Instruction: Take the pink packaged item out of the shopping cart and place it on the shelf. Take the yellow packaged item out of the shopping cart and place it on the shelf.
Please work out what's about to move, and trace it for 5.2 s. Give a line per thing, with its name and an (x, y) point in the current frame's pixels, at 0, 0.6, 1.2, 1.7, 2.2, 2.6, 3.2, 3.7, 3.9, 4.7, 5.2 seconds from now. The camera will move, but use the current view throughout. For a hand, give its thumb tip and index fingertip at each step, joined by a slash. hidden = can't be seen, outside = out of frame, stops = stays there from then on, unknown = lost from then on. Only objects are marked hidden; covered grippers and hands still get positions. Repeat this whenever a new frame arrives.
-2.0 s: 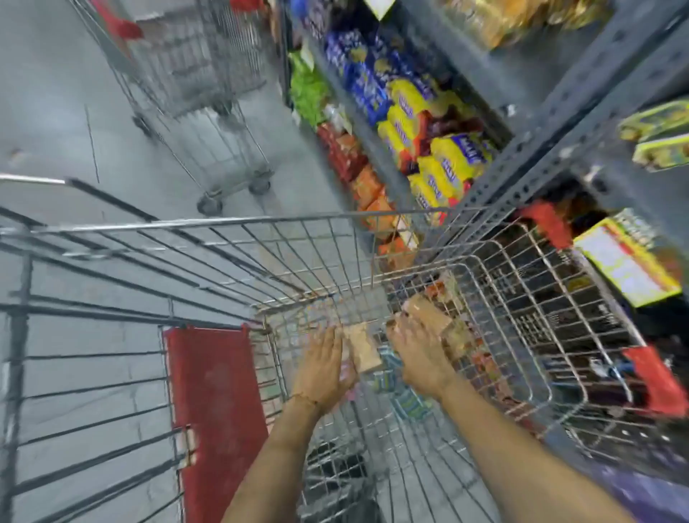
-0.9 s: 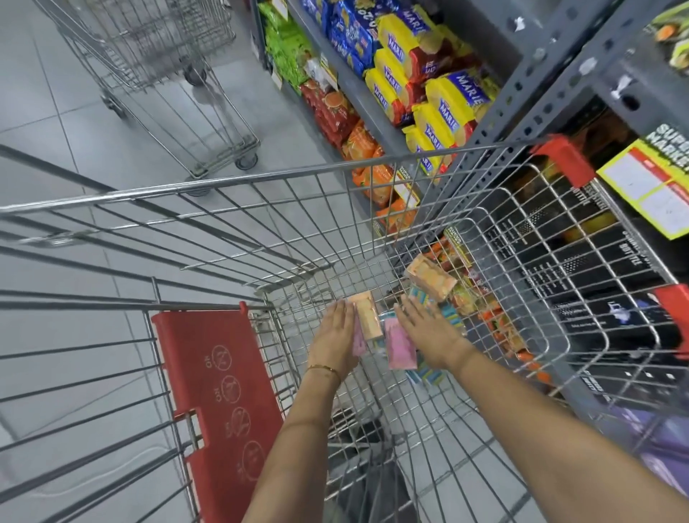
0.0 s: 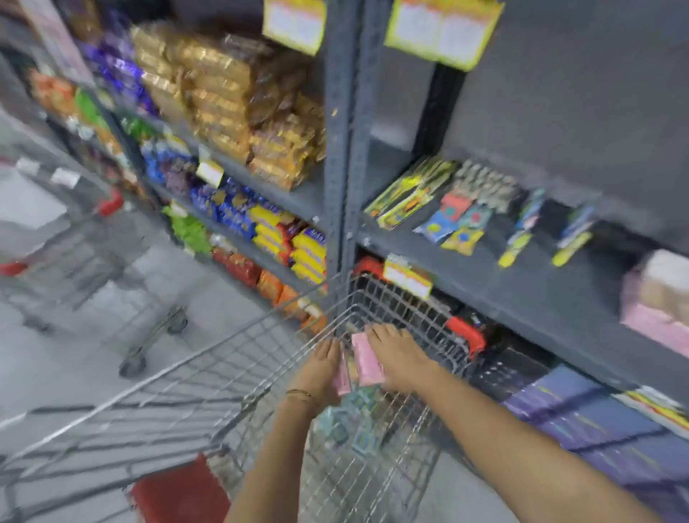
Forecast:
pink packet: (342, 374) (651, 294) (635, 298) (652, 292) (652, 292) (652, 292) (652, 292) (652, 292) (652, 292) hidden hidden
pink packet: (366, 358) outside outside outside outside outside outside outside outside hidden hidden
yellow-orange packet: hidden hidden hidden hidden hidden hidden (307, 428) (378, 349) (460, 309) (659, 292) (662, 283)
yellow-orange packet: (339, 370) (339, 370) (339, 370) (339, 370) (339, 370) (337, 370) (335, 371) (399, 347) (493, 313) outside outside
left hand: (343, 397)/(336, 336) (647, 325)/(669, 267) (643, 309)/(640, 289) (603, 290)/(597, 234) (334, 362)/(313, 315) (299, 467)/(297, 406) (308, 439)/(299, 395) (380, 362)/(373, 317) (456, 313)/(462, 267) (660, 301)/(676, 273) (543, 306)/(529, 239)
right hand: (374, 384)/(367, 324) outside outside (624, 293)/(629, 251) (357, 354)/(342, 323) (342, 376)/(314, 367) (346, 386)/(324, 354) (405, 370)/(403, 326) (493, 338)/(501, 285) outside/(682, 286) (588, 304)/(591, 256)

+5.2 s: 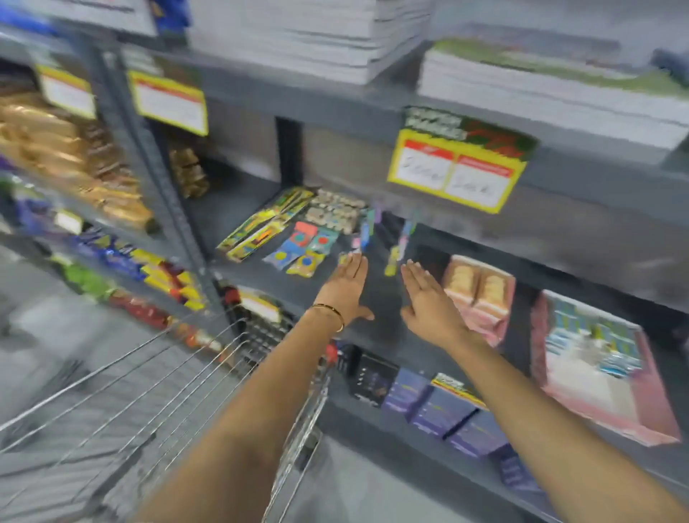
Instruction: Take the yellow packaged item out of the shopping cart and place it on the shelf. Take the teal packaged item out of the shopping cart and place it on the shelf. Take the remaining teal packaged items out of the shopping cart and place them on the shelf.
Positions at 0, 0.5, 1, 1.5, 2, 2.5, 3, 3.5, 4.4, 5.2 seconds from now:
teal striped pack: (232, 457) (232, 457) (233, 459) (231, 459) (253, 374) (512, 346) (586, 375) (578, 380) (584, 385) (584, 385)
teal striped pack: hidden hidden (246, 432) (245, 424) (267, 358) (559, 372) (639, 397) (614, 394) (626, 403) (626, 403)
left hand: (374, 312)/(360, 254) (197, 451)/(168, 409) (227, 479)/(205, 437) (224, 463)/(215, 435) (252, 383)/(249, 339) (498, 364)/(525, 320) (577, 388)/(592, 360) (552, 365)/(564, 363) (449, 325)/(434, 276) (218, 455)/(216, 403)
right hand: (404, 306)/(406, 264) (225, 410)/(209, 384) (241, 448)/(258, 401) (254, 434)/(254, 399) (276, 379)/(274, 330) (557, 407)/(559, 348) (642, 423)/(625, 379) (628, 406)/(609, 391) (459, 329)/(456, 296) (239, 466)/(251, 413)

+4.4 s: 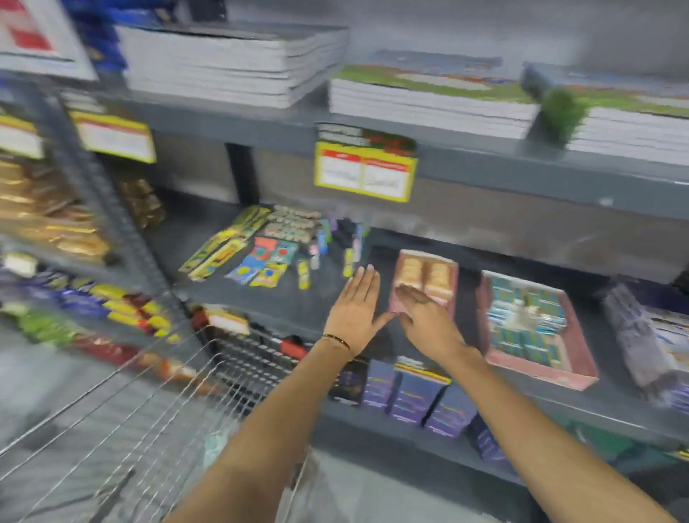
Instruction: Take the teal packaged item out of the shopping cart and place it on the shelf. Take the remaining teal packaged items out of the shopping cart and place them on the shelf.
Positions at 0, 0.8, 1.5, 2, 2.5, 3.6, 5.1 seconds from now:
teal striped pack: (215, 449) (215, 449) (204, 460) (185, 417) (340, 311) (506, 341) (503, 331)
teal striped pack: hidden (233, 491) (229, 469) (206, 409) (362, 314) (531, 349) (544, 342)
left hand: (392, 311)/(373, 270) (195, 487)/(188, 435) (202, 475)/(192, 437) (183, 436)/(180, 389) (339, 332)/(348, 285) (491, 335)/(504, 333) (391, 288)/(403, 273)
right hand: (401, 314)/(396, 285) (219, 494)/(226, 438) (234, 475)/(222, 433) (218, 416)/(204, 385) (361, 336)/(360, 299) (554, 352)/(540, 343) (442, 304)/(435, 282)

